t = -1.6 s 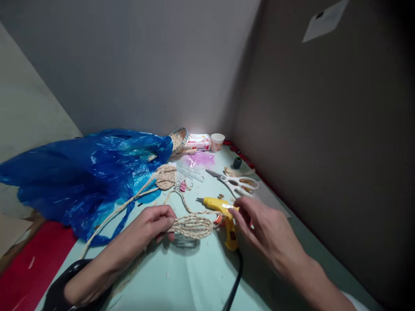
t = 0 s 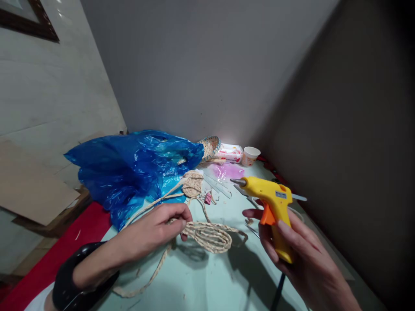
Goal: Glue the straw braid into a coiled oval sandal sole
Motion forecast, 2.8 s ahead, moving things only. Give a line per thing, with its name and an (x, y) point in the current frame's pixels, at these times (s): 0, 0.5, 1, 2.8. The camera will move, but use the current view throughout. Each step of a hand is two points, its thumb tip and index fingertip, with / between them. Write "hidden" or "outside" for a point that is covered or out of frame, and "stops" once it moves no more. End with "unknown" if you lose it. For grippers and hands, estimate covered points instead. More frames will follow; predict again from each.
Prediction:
coiled straw braid sole: (210, 237) (213, 250) (214, 255) (215, 257)
yellow hot glue gun: (272, 203) (268, 226) (265, 245) (262, 246)
left hand: (191, 220)/(191, 232) (190, 226)/(188, 240) (189, 230)/(187, 243) (189, 229)/(188, 244)

